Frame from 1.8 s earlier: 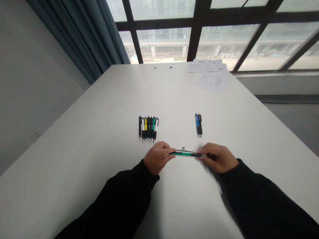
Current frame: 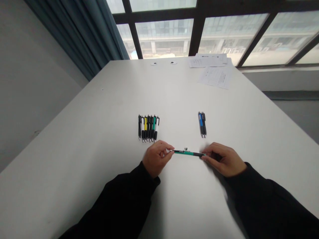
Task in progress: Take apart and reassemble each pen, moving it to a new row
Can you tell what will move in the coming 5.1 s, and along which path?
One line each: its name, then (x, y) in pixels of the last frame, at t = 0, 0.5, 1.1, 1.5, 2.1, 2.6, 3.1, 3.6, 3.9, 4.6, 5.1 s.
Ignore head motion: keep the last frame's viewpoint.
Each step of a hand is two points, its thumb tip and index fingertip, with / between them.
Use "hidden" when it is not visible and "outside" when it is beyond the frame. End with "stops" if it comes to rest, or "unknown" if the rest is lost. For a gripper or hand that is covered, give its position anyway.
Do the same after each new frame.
green pen with black grip: (187, 153) (186, 152) (187, 153) (187, 152) (187, 152) (187, 152) (192, 167) (192, 177) (190, 177) (190, 180) (190, 183)
thin ink refill: (188, 152) (188, 152) (188, 152) (188, 152) (188, 152) (188, 152) (188, 152) (187, 152) (186, 156) (212, 153) (215, 153)
left hand: (172, 152)/(174, 150) (166, 150)/(162, 150) (169, 147)/(164, 148) (170, 146)/(163, 148) (170, 147)/(164, 149) (170, 145)/(163, 148) (191, 165)/(191, 164) (196, 182)/(197, 179) (194, 185)/(196, 181) (194, 189)/(197, 183) (194, 193)/(197, 185)
right hand: (204, 156)/(204, 156) (204, 154)/(203, 154) (204, 153)/(204, 156) (204, 154)/(204, 155) (203, 156)/(203, 154) (204, 156)/(202, 155) (208, 157)/(205, 155) (197, 155)/(194, 154) (197, 156)/(195, 158) (225, 146)/(220, 145) (228, 141)/(226, 141)

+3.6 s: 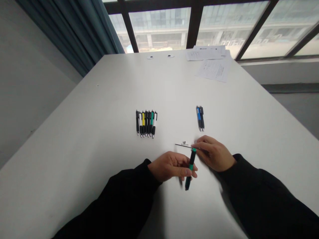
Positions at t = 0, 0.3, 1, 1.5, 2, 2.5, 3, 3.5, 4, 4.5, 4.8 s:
green pen with black grip: (190, 169) (189, 170) (189, 173) (189, 176) (188, 175) (188, 173) (188, 172) (188, 170) stops
thin ink refill: (186, 146) (185, 150) (210, 146) (213, 146) (212, 145) (206, 151) hidden hidden hidden hidden hidden
small pen spring: (184, 144) (184, 144) (184, 144) (184, 144) (184, 144) (184, 144) (184, 144) (184, 144) (184, 144) (185, 146) (198, 149)
left hand: (194, 174)/(196, 172) (193, 177)/(194, 173) (193, 181)/(195, 175) (193, 184)/(195, 177) (193, 183)/(195, 176) (194, 180)/(195, 175) (195, 179)/(194, 174) (195, 174)/(193, 170) stops
right hand: (195, 149)/(192, 148) (196, 149)/(194, 152) (222, 139)/(218, 139) (225, 134)/(224, 134) (224, 133)/(222, 134) (211, 146)/(209, 146) (204, 155)/(204, 156) (204, 151)/(203, 153) (194, 151)/(191, 147) (188, 148)/(187, 149) (196, 146)/(197, 147)

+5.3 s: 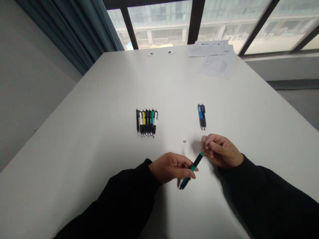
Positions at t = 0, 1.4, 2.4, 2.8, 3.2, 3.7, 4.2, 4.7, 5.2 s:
silver cone pen tip: (184, 141) (184, 141) (202, 143) (203, 147) (202, 148) (202, 151) (202, 153) (202, 150) (182, 140)
right hand: (210, 145)/(209, 146) (204, 157)/(200, 153) (205, 144)/(199, 135) (205, 151)/(199, 142) (202, 154)/(199, 149) (196, 153)/(209, 157) (199, 145)/(206, 155) (201, 144)/(202, 155) (198, 150)/(212, 155)

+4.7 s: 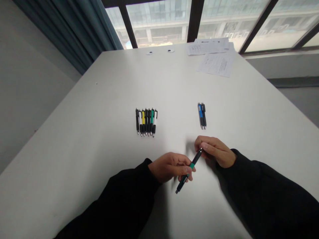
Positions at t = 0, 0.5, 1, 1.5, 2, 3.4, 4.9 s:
green pen with black grip: (189, 171) (189, 172) (178, 145) (195, 150) (194, 153) (194, 116) (196, 115)
silver cone pen tip: (201, 149) (182, 139) (165, 131) hidden hidden hidden hidden
left hand: (194, 171)/(195, 173) (195, 174)/(194, 175) (184, 148)/(182, 146) (192, 166)/(191, 158) (194, 172)/(193, 165) (186, 144)/(182, 150) (187, 147)/(184, 152)
right hand: (200, 144)/(202, 155) (197, 149)/(212, 155) (191, 165)/(187, 153) (207, 132)/(201, 135) (202, 135)/(198, 146) (195, 129)/(196, 133) (197, 126)/(198, 131)

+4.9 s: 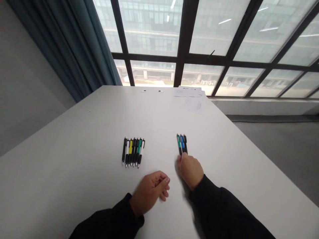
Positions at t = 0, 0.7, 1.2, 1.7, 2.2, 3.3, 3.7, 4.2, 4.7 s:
white pen with black grip: (141, 153) (141, 153) (141, 153) (141, 153) (143, 152) (158, 162) (159, 163) stops
left hand: (170, 178)/(168, 185) (170, 179)/(168, 185) (170, 177)/(169, 185) (152, 167)/(151, 167) (144, 163)/(144, 163) (141, 160)/(141, 157) (143, 160)/(142, 161) (142, 159)/(141, 165) (142, 159)/(140, 170)
right hand: (181, 156)/(182, 161) (180, 156)/(183, 161) (181, 156)/(183, 161) (178, 160)/(183, 166) (175, 168)/(182, 175) (182, 167)/(180, 163) (183, 166)/(181, 165) (183, 166)/(181, 169) (182, 166)/(181, 173)

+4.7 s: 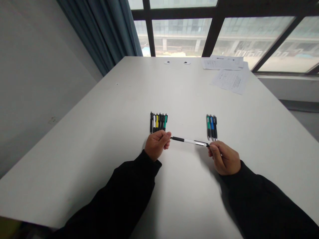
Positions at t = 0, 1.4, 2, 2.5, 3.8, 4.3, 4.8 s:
white pen with black grip: (189, 141) (191, 141) (192, 140) (191, 139) (176, 147) (172, 157) (175, 152)
left hand: (170, 132)/(168, 143) (172, 135)/(169, 144) (171, 137)/(170, 140) (171, 137)/(170, 137) (190, 158)/(186, 152) (190, 156)/(179, 164) (189, 151)/(186, 164)
right hand: (213, 146)/(209, 152) (215, 146)/(212, 152) (215, 146)/(212, 146) (213, 146)/(211, 144) (197, 154)/(194, 165) (191, 158)/(193, 166) (194, 158)/(195, 154)

